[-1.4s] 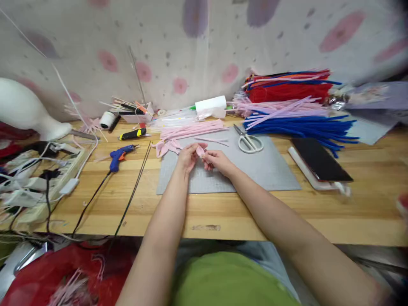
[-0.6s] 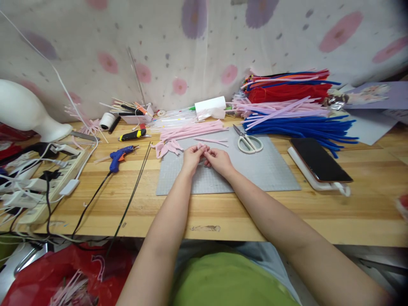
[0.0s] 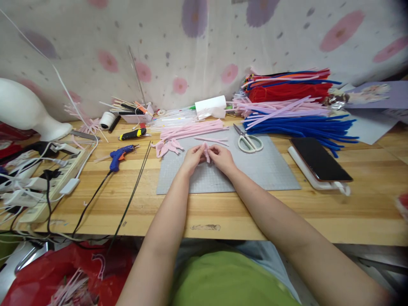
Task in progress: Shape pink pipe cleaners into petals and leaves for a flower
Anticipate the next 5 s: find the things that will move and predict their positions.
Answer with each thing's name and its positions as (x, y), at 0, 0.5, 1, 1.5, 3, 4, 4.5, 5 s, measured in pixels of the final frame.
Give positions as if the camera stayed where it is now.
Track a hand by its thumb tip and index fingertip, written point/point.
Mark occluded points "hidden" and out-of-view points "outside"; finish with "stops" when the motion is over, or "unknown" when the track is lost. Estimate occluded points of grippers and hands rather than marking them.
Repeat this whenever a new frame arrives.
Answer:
left hand: (207, 144)/(209, 146) (209, 153)/(207, 152) (208, 153)/(206, 151) (210, 154)/(208, 153) (207, 149)/(207, 151) (209, 150)/(208, 151) (208, 156)/(209, 160) (208, 154)/(209, 152)

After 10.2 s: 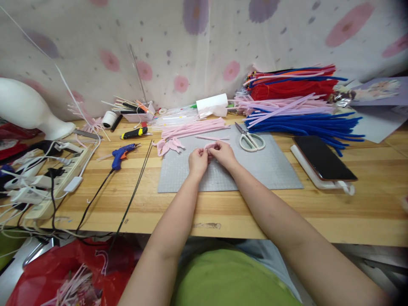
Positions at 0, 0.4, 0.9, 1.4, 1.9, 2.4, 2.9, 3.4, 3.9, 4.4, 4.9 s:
left hand: (208, 149)/(210, 151) (210, 149)/(212, 152) (212, 153)/(213, 154) (209, 148)/(212, 152) (210, 150)/(212, 153) (212, 149)/(212, 154) (214, 151)/(213, 157) (213, 151)/(213, 156) (214, 155)/(213, 157) stops

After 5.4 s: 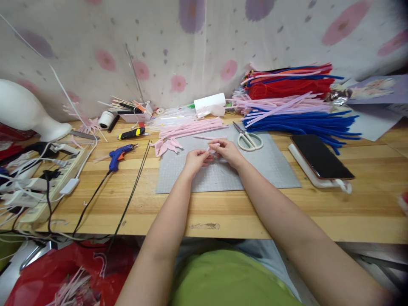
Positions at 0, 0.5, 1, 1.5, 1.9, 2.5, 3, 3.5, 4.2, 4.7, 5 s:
pink pipe cleaner petal: (210, 151) (209, 148) (206, 150) (206, 152) (208, 153) (208, 152) (207, 148) (208, 148) (208, 154) (206, 146) (198, 144)
left hand: (212, 152)/(212, 155) (210, 148)/(210, 152) (208, 149)/(208, 152) (209, 149)/(208, 153) (209, 151)/(208, 153) (210, 149)/(209, 152) (209, 151)/(208, 152) (209, 150)/(208, 151) (210, 153)/(211, 156) (209, 148)/(209, 149) (201, 145)/(199, 142)
right hand: (210, 145)/(210, 145) (209, 145)/(210, 145) (208, 149)/(209, 151) (209, 149)/(209, 151) (209, 148)/(211, 152) (210, 147)/(212, 151) (207, 150)/(209, 150) (209, 150)/(212, 150) (208, 145)/(208, 150) (212, 136)/(211, 138) (200, 152)/(202, 154)

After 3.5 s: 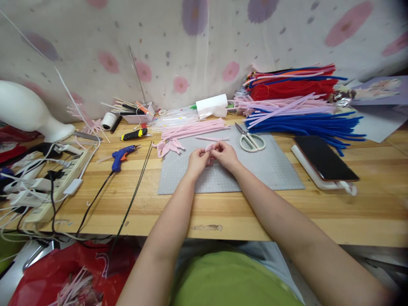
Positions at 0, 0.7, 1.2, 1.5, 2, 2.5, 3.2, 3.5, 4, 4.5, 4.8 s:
pink pipe cleaner petal: (210, 149) (210, 155) (208, 147) (200, 145) (201, 144) (202, 148) (205, 145) stops
left hand: (211, 151)/(210, 152) (213, 154)/(214, 157) (211, 149)/(211, 150) (203, 146)/(201, 143) (205, 140)/(204, 138) (205, 148)/(207, 144) (204, 150)/(207, 139) (204, 142)/(203, 141) (209, 141)/(208, 142) (188, 135)/(184, 131) (180, 143)/(179, 141)
right hand: (211, 151)/(214, 151) (210, 146)/(210, 151) (214, 137)/(213, 139) (203, 153)/(204, 155) (207, 151)/(208, 155) (208, 152)/(210, 157) (212, 148)/(214, 154) (210, 149)/(211, 155) (210, 149)/(210, 154) (211, 148)/(213, 157) (209, 149)/(212, 156)

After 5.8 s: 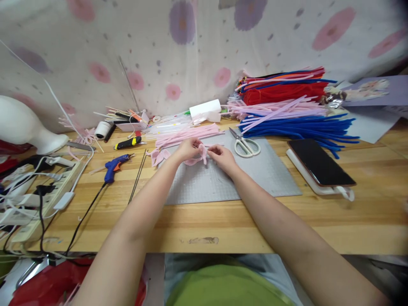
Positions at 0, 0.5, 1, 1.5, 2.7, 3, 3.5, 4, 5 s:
left hand: (202, 151)/(203, 147) (206, 155)/(206, 149) (207, 155)/(207, 151) (210, 155)/(210, 152) (208, 148)/(207, 149) (208, 148)/(207, 148) (208, 155)/(209, 151) (204, 147)/(203, 149) (201, 158)/(205, 151)

